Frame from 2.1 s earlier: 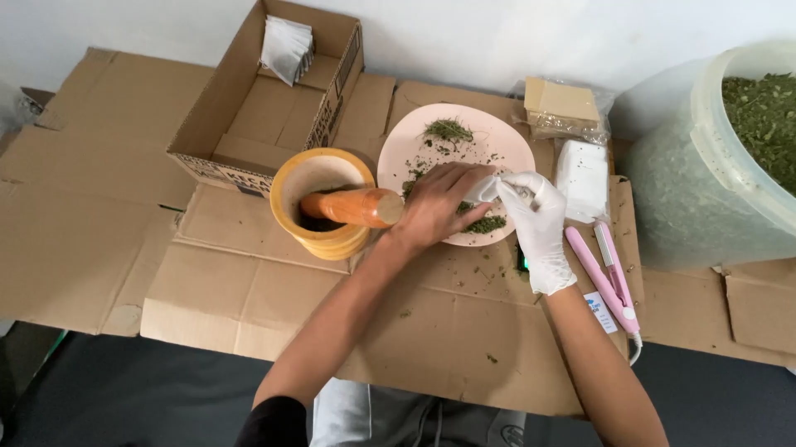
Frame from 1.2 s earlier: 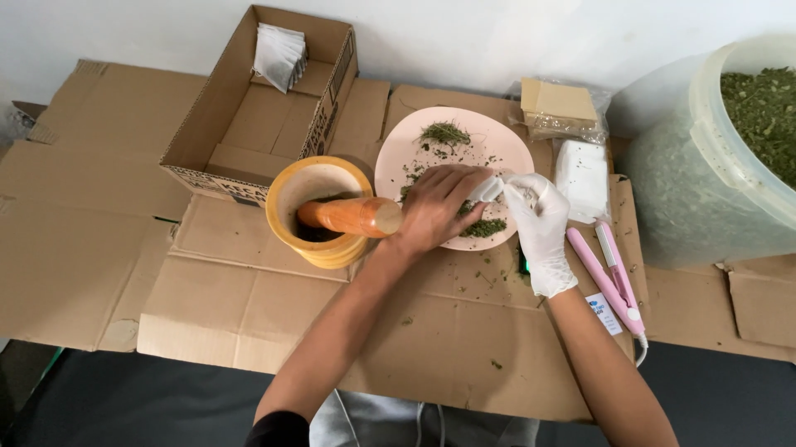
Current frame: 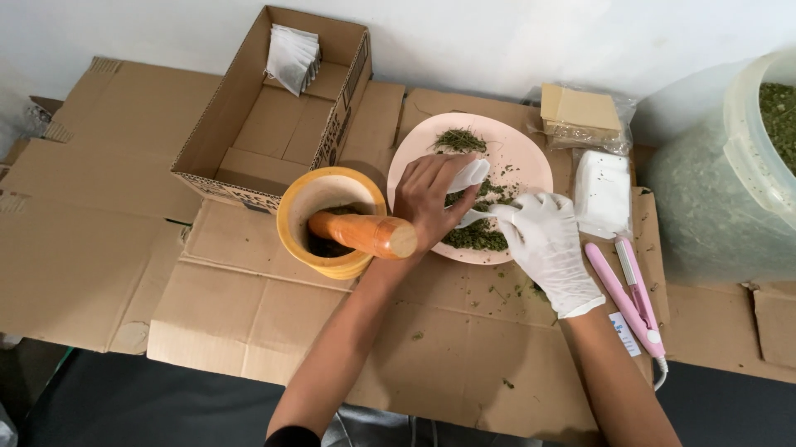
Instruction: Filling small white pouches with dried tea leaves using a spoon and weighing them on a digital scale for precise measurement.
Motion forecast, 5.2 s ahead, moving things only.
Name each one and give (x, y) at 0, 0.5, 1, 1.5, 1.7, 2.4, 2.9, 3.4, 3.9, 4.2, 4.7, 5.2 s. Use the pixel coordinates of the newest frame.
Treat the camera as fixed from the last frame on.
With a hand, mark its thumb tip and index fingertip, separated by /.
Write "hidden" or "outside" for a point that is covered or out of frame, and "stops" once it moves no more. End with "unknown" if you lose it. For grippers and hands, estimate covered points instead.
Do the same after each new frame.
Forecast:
small white tea pouch: (468, 175) (472, 178) (474, 179) (474, 179) (473, 180) (472, 180) (472, 181) (476, 185) (487, 198) (491, 197) (487, 191) (453, 173)
white plastic spoon: (490, 215) (558, 198) (515, 210) (515, 206) (515, 202) (542, 199) (509, 212) (561, 190) (552, 195) (545, 201) (547, 202) (489, 217)
left hand: (473, 185)/(470, 160) (478, 183)/(476, 164) (477, 190)/(477, 164) (476, 190)/(478, 165) (476, 189)/(477, 165) (476, 189)/(478, 165) (477, 190)/(476, 166) (481, 194)/(481, 170) (490, 203)/(494, 181) (484, 202)/(493, 181) (486, 199)/(487, 178) (468, 175)/(456, 149)
right hand: (500, 216)/(496, 217) (583, 199)/(572, 197) (525, 214)/(521, 208) (556, 200)/(558, 180) (542, 198)/(548, 172) (598, 187)/(578, 190) (562, 194)/(542, 196) (620, 186)/(618, 189) (614, 190)/(603, 191) (615, 204)/(595, 205) (597, 222)/(575, 221) (538, 198)/(521, 204)

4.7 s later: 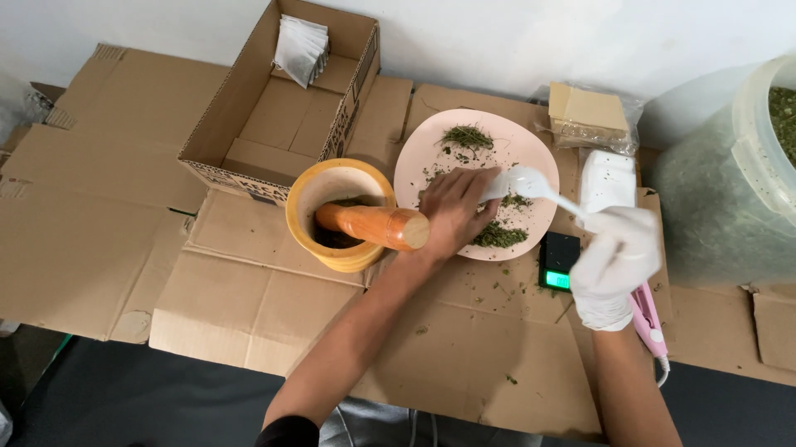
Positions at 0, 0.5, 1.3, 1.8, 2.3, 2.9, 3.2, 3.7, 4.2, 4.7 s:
small white tea pouch: (495, 187) (461, 168) (465, 170) (466, 172) (480, 182) (496, 196) (500, 199) (501, 196) (486, 184) (468, 171)
white plastic spoon: (556, 199) (496, 213) (563, 207) (521, 205) (560, 195) (564, 193) (559, 197) (550, 210) (561, 195) (518, 209)
left hand: (493, 196)/(496, 174) (476, 170)/(465, 144) (479, 170)/(468, 147) (481, 176)/(471, 149) (489, 192)/(487, 162) (501, 206)/(503, 180) (498, 205)/(506, 183) (498, 207)/(504, 182) (490, 195)/(489, 170) (478, 175)/(473, 150)
right hand: (606, 220)/(583, 219) (546, 195)/(529, 201) (618, 189)/(599, 199) (579, 190)/(564, 194) (622, 187)/(610, 190) (635, 191)/(621, 194) (632, 193)/(611, 197) (600, 219)/(581, 212) (630, 200)/(610, 196) (573, 193)/(555, 195)

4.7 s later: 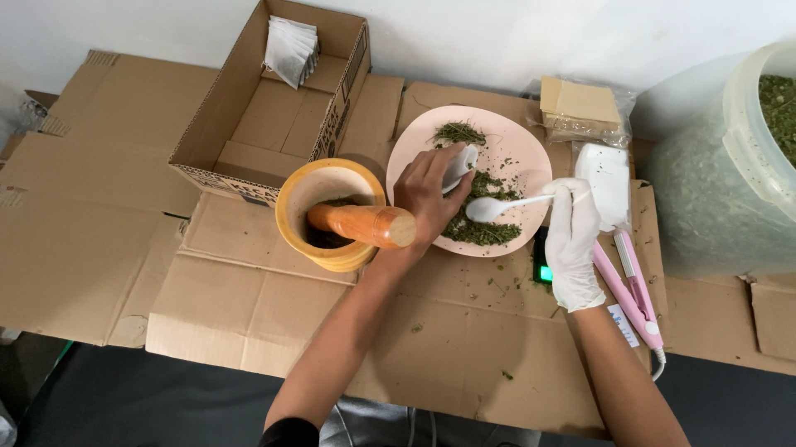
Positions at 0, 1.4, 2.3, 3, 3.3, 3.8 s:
small white tea pouch: (459, 168) (467, 176) (493, 191) (456, 168) stops
white plastic spoon: (510, 205) (547, 190) (544, 199) (516, 217) (545, 208) (514, 195)
left hand: (470, 172)/(464, 147) (477, 183)/(472, 158) (492, 199)/(495, 175) (467, 172)/(457, 150) stops
right hand: (564, 187)/(546, 190) (607, 182)/(596, 183) (598, 220)/(579, 236) (568, 188)/(553, 201) (606, 182)/(583, 195) (576, 185)/(555, 190)

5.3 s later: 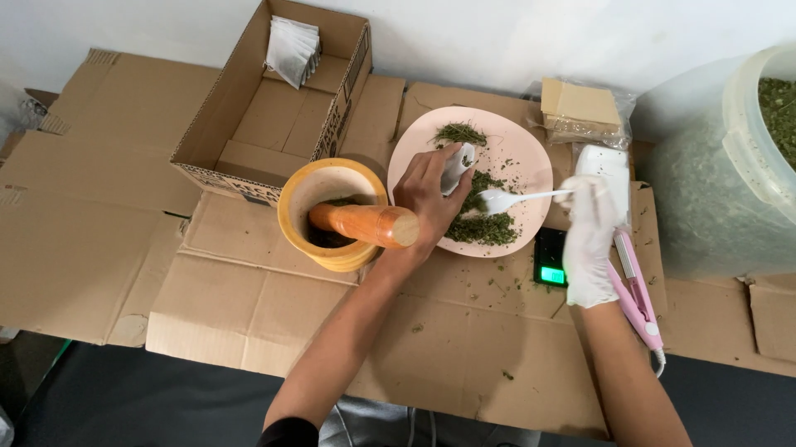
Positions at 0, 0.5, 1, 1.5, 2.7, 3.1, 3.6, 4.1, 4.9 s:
small white tea pouch: (456, 168) (487, 192) (492, 194) (488, 190) (450, 162) (447, 161) (448, 163) (476, 183) (486, 189)
white plastic spoon: (522, 197) (564, 187) (550, 192) (538, 203) (502, 189) (545, 197) (507, 197) (560, 183) (543, 197)
left hand: (468, 170)/(459, 148) (497, 198)/(495, 175) (496, 200)/(498, 178) (490, 202)/(491, 179) (465, 165)/(451, 141) (462, 163)/(451, 140) (463, 165)/(450, 142) (490, 191)/(482, 164) (489, 198)/(488, 177)
right hand: (578, 184)/(561, 191) (635, 188)/(622, 190) (626, 196)/(606, 200) (574, 224)/(561, 221) (552, 190)/(535, 191) (605, 185)/(584, 189) (559, 184)/(547, 189) (630, 185)/(620, 190) (585, 225)/(570, 224)

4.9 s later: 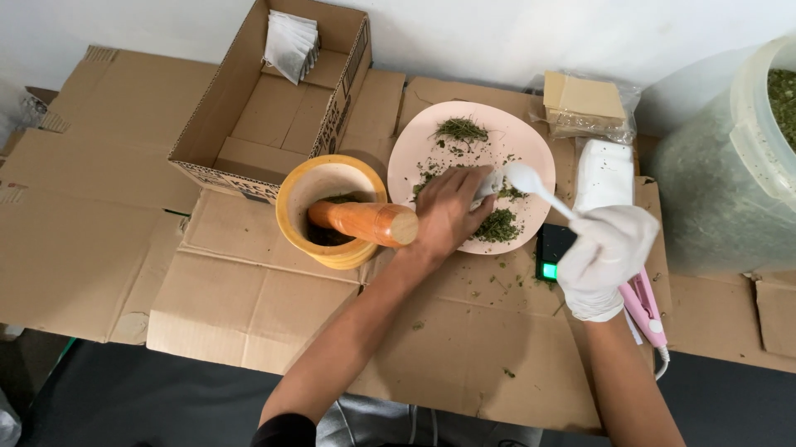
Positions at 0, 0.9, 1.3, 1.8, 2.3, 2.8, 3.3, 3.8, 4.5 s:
small white tea pouch: (488, 186) (452, 163) (452, 161) (460, 167) (484, 189) (497, 194) (494, 191) (457, 165) (437, 156)
white plastic spoon: (545, 195) (565, 201) (505, 205) (541, 190) (567, 185) (551, 196) (535, 206) (521, 193) (490, 209)
left hand: (490, 195)/(489, 174) (466, 163)/(450, 140) (467, 163)/(454, 142) (475, 171)/(462, 147) (495, 196)/(492, 170) (495, 204)/(502, 180) (492, 200)/(498, 177) (472, 174)/(455, 150) (455, 153)/(440, 135)
right hand: (588, 223)/(573, 222) (634, 187)/(609, 194) (550, 188)/(534, 197) (600, 179)/(587, 185) (641, 190)/(625, 195) (625, 195)/(603, 199) (572, 229)/(558, 227) (587, 192)/(563, 193) (542, 195)/(525, 197)

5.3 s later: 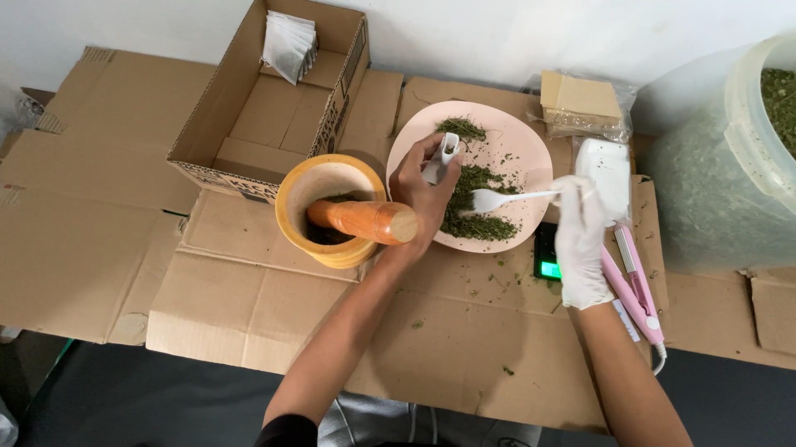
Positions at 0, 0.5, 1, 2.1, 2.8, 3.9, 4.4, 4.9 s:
small white tea pouch: (442, 158) (481, 185) (493, 194) (463, 174) (500, 199) (525, 188) (523, 189) (516, 195)
white plastic spoon: (511, 197) (564, 184) (551, 191) (515, 193) hidden hidden hidden hidden
left hand: (460, 156)/(444, 138) (500, 193)/(488, 186) (499, 204)/(499, 180) (477, 165)/(463, 146) (512, 194)/(499, 169) (507, 185)/(512, 180) (521, 201)/(516, 204) (524, 210)/(517, 208)
right hand: (562, 185)/(549, 191) (634, 188)/(622, 191) (624, 204)/(600, 201) (554, 193)/(557, 180) (511, 211)/(517, 207) (543, 198)/(545, 191) (540, 202)/(544, 194) (540, 201)/(539, 199)

